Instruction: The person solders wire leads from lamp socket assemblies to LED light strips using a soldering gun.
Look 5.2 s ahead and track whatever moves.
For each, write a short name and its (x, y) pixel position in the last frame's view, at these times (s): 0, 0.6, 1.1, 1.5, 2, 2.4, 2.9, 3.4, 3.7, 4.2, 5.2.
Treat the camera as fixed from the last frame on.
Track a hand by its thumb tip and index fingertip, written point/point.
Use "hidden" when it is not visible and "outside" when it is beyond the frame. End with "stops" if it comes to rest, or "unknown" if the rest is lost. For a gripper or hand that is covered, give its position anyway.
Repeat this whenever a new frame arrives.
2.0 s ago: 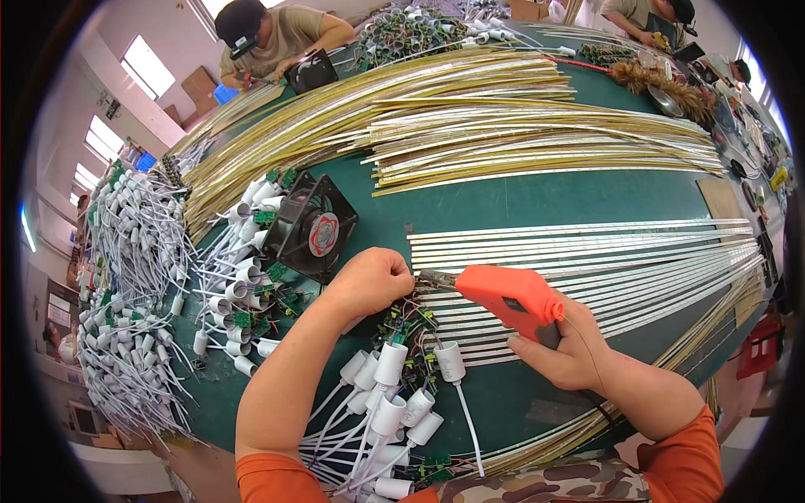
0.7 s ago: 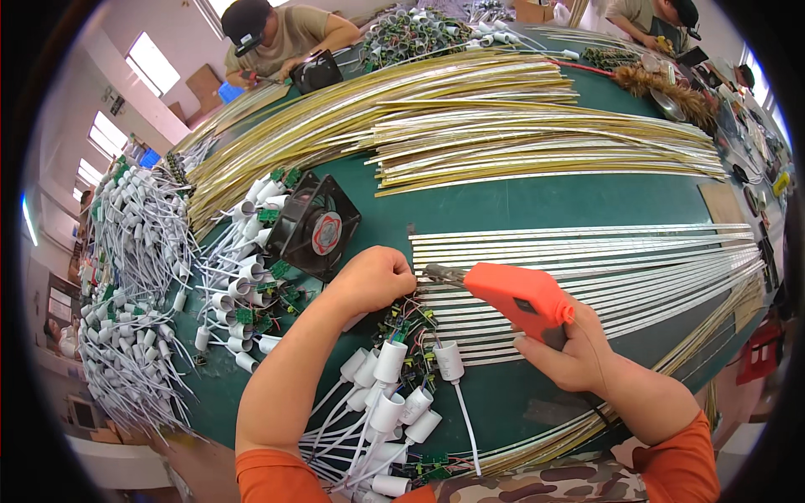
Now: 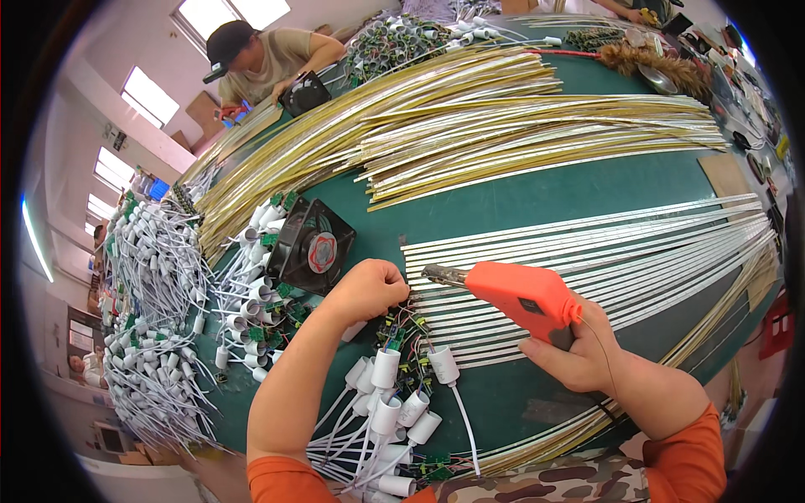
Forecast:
orange soldering gun: (521, 294) (520, 295) (520, 294) (517, 293) (499, 294) (494, 297) (508, 292) (516, 290) (516, 290) (517, 291) (499, 296)
right hand: (524, 348)/(524, 292) (523, 351)/(521, 301) (523, 351)/(519, 300) (521, 350)/(517, 296) (505, 345)/(500, 296) (501, 346)/(496, 299) (512, 346)/(509, 292) (520, 346)/(517, 295) (519, 345)/(517, 293) (521, 346)/(520, 292) (506, 346)/(502, 294)

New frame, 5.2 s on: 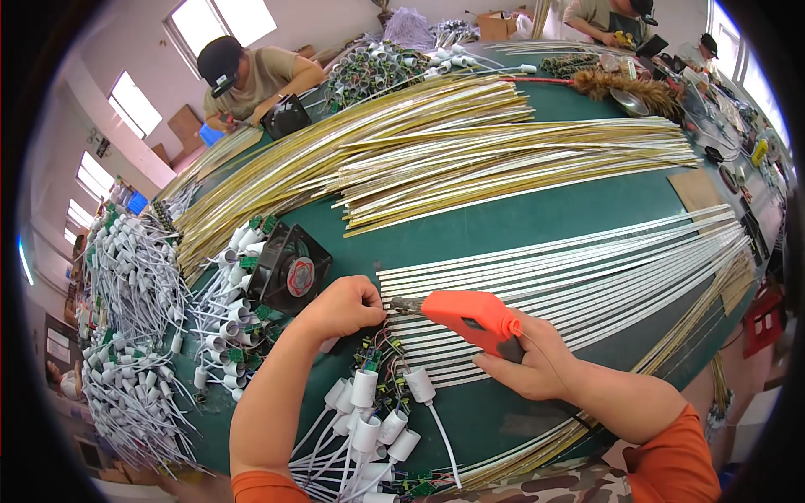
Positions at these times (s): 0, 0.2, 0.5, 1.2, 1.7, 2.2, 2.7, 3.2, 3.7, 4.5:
orange soldering gun: (473, 317) (472, 318) (471, 321) (519, 291) (600, 289) (581, 287) (590, 285) (600, 272) (608, 270) (616, 257)
bundle of LED strips with lamp sockets: (455, 357) (455, 357) (455, 357) (455, 357) (455, 357) (455, 357) (455, 357) (455, 357) (534, 335) (558, 339)
left hand: (380, 317)/(373, 313) (381, 316)/(375, 312) (379, 316)/(373, 314) (384, 314)/(376, 313) (384, 315)/(377, 313) (372, 319)/(367, 302) (369, 321)/(367, 309) (376, 382)/(366, 355) (442, 362)/(422, 310) (445, 380)/(446, 340)
right hand: (481, 364)/(475, 316) (480, 364)/(475, 317) (478, 365)/(473, 320) (517, 352)/(514, 315) (587, 353)/(583, 294) (572, 348)/(569, 304) (576, 346)/(574, 308) (585, 336)/(587, 284) (595, 331)/(599, 291) (600, 312)/(606, 273)

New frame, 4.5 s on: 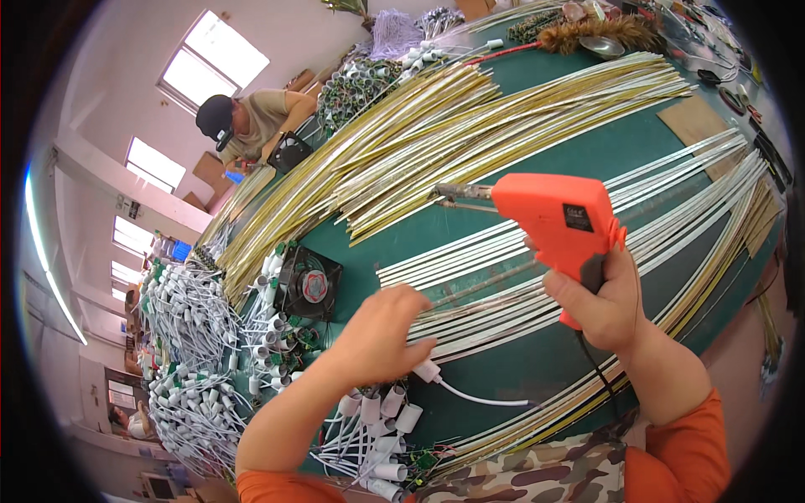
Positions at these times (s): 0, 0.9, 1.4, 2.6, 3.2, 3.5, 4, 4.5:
orange soldering gun: (557, 220) (555, 219) (558, 218) (578, 202) (586, 197) (576, 205) (724, 179) (726, 183)
bundle of LED strips with lamp sockets: (516, 312) (495, 314) (509, 308) (505, 320) (516, 323) (501, 344) (441, 301) (552, 381)
left hand: (435, 359)/(433, 323) (385, 494)/(404, 473) (440, 370)/(421, 295) (448, 354)/(441, 326) (444, 357)/(449, 347) (433, 374)/(431, 361) (293, 351)/(285, 345) (424, 465)/(418, 451)
right hand: (547, 281)/(550, 239) (546, 277)/(545, 234) (550, 278)/(545, 235) (577, 251)/(573, 209) (581, 252)/(581, 207) (567, 270)/(567, 215) (704, 250)/(700, 169) (688, 267)/(689, 175)

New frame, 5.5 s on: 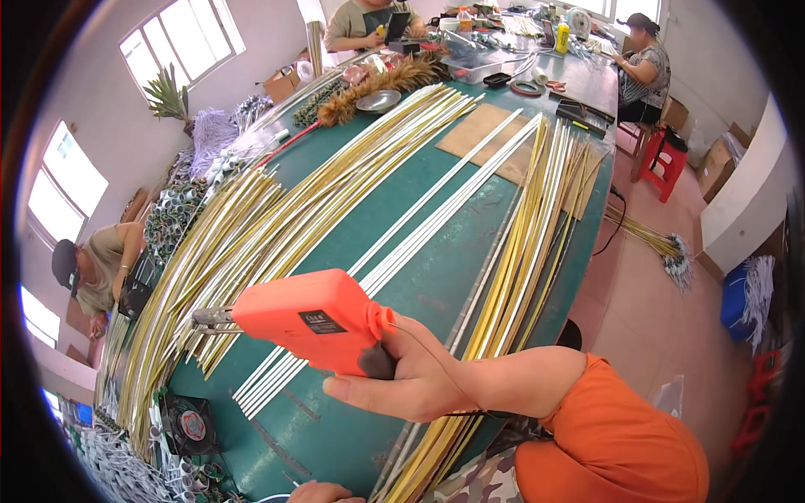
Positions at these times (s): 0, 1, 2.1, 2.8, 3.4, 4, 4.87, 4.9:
orange soldering gun: (312, 321) (334, 299) (269, 447) (330, 458) (338, 406) (342, 368) (387, 395) (388, 394)
bundle of LED strips with lamp sockets: (484, 340) (367, 482) (367, 482) (509, 359) (423, 474) (423, 474) (417, 481) (418, 483)
single LED strip with lamp socket: (468, 308) (358, 446) (435, 314) hidden hidden (384, 406) hidden hidden
left hand: outside outside outside/(334, 494) outside/(371, 482) (398, 487)/(373, 472) outside/(266, 492) outside outside
right hand: (334, 395)/(315, 340) (352, 362)/(333, 302) (443, 236)/(446, 212) (527, 198)/(526, 190) (365, 477)/(327, 426) (373, 416)/(335, 374) (426, 434)/(376, 413) (427, 433)/(376, 412)

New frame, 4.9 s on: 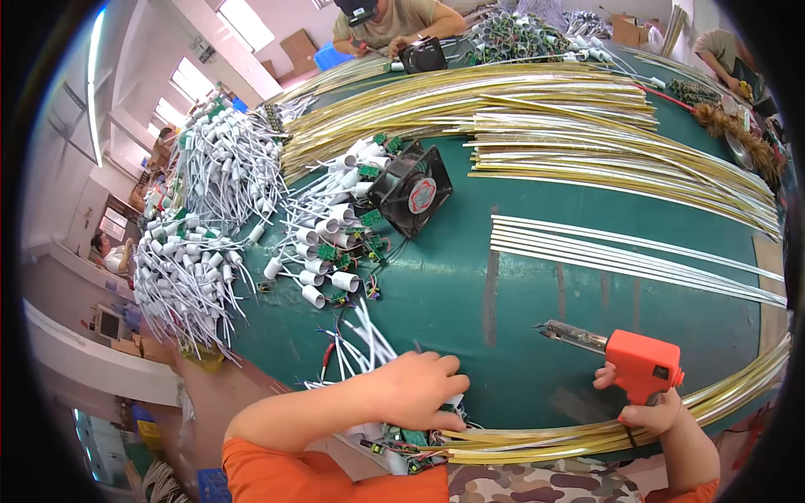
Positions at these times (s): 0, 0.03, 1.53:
orange soldering gun: (642, 362) (642, 362) (671, 281)
bundle of LED strips with lamp sockets: (566, 440) (565, 442) (605, 433)
white lamp socket with circuit board: (345, 282) (345, 282) (458, 273)
left hand: (455, 426)/(448, 391) (454, 427)/(446, 393) (432, 270)/(440, 248)
right hand: (626, 415)/(614, 363) (627, 416)/(615, 362) (639, 345)/(633, 295)

